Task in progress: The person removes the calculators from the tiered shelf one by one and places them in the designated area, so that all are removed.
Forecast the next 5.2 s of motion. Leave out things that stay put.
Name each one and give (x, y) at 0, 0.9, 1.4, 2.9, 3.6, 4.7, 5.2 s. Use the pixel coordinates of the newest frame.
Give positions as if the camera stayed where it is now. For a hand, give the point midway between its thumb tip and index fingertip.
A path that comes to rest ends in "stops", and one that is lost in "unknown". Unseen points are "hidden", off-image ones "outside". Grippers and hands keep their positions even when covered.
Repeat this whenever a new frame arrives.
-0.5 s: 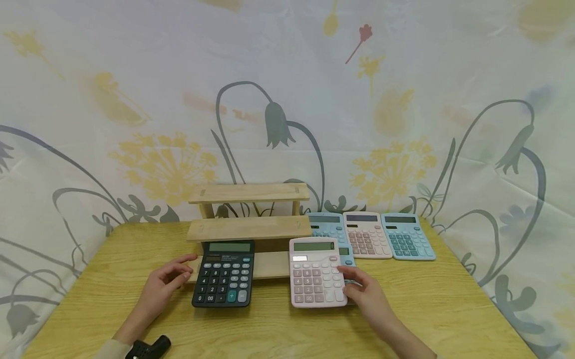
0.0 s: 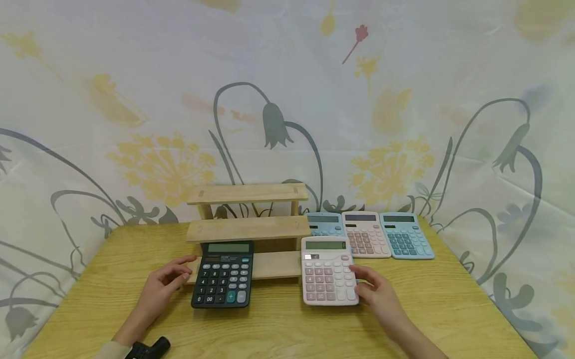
pink calculator: (329, 271) (364, 271) (379, 272) stops
right hand: (354, 275) (390, 276) (405, 276) (409, 275) (407, 277) stops

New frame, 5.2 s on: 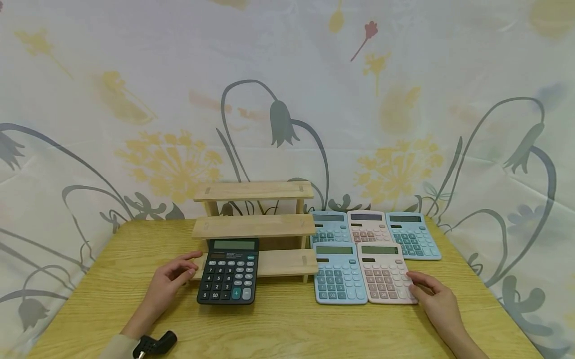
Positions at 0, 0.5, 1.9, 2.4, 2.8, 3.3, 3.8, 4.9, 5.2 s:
right hand: (409, 278) (411, 273) (344, 280) (320, 283) (305, 285) (285, 285) (266, 284) (255, 274) (255, 274)

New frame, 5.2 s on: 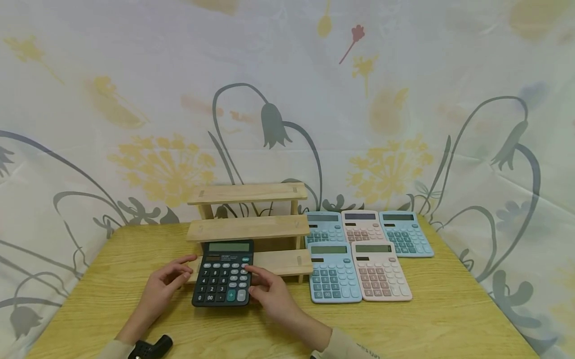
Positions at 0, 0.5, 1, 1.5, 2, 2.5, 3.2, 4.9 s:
black calculator: (224, 273) (230, 274) (248, 275) (276, 273) (300, 274) (331, 274) (388, 280) (443, 279)
right hand: (250, 275) (256, 277) (273, 277) (300, 273) (325, 273) (356, 275) (415, 283) (467, 278)

